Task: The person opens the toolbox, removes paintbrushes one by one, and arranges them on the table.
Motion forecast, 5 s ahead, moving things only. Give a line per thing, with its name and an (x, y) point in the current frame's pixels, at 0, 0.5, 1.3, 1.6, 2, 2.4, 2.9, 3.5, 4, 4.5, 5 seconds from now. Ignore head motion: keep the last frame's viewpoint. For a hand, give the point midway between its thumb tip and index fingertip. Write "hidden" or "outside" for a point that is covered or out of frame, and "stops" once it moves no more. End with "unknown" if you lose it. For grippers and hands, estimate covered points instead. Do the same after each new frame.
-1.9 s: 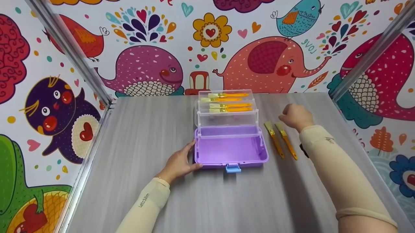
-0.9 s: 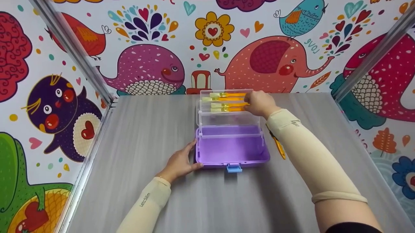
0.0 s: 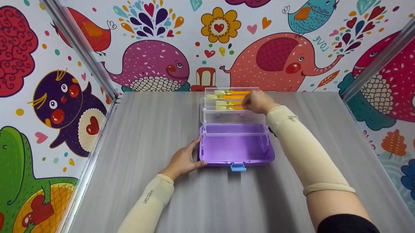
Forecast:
orange-handled paintbrush: (236, 107) (236, 107) (235, 108) (236, 108) (236, 108) (236, 107) (237, 102) (288, 106) (310, 138) (307, 140) (306, 140)
right hand: (243, 110) (244, 111) (246, 112) (247, 113) (247, 113) (246, 113) (247, 107) (292, 114) (312, 145) (309, 148) (308, 149)

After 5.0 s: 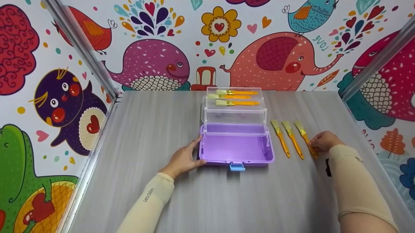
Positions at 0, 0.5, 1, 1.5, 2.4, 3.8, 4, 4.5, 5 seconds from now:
right hand: (308, 148) (309, 148) (310, 141) (296, 118) (248, 104) (245, 107) (245, 107) (242, 108) (241, 110)

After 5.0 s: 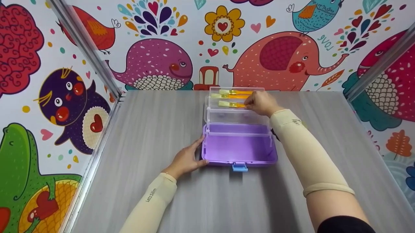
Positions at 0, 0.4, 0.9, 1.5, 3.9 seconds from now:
orange-handled paintbrush: (240, 105) (240, 103) (245, 96) (283, 96) (316, 138)
right hand: (244, 110) (245, 109) (252, 102) (290, 107) (306, 117)

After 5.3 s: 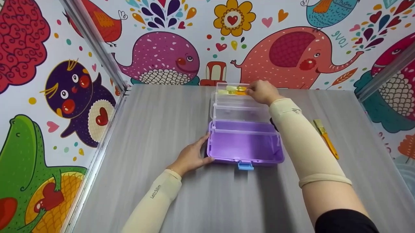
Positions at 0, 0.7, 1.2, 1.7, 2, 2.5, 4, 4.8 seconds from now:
orange-handled paintbrush: (238, 93) (238, 93) (238, 92) (239, 95) (239, 93) (256, 83) (337, 135) (340, 139)
right hand: (247, 94) (245, 95) (247, 96) (247, 98) (248, 97) (266, 90) (338, 144) (336, 147)

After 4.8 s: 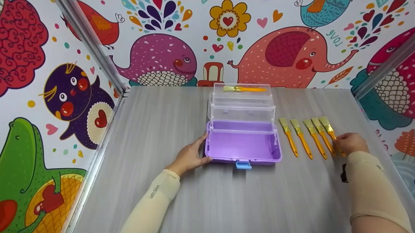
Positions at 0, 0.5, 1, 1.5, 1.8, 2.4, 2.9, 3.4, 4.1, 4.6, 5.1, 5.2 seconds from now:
orange-handled paintbrush: (244, 89) (244, 89) (244, 89) (244, 89) (244, 89) (244, 90) (243, 90) (243, 90) (243, 86) (254, 82) (279, 87) (285, 91)

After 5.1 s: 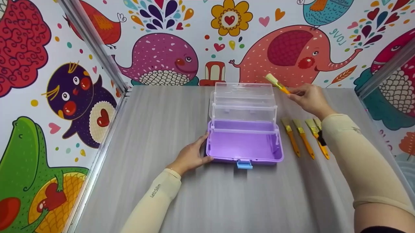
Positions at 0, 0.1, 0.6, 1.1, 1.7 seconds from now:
orange-handled paintbrush: (281, 87) (287, 90) (308, 118) (292, 138) (287, 152)
right hand: (288, 98) (293, 101) (309, 128) (297, 147) (287, 154)

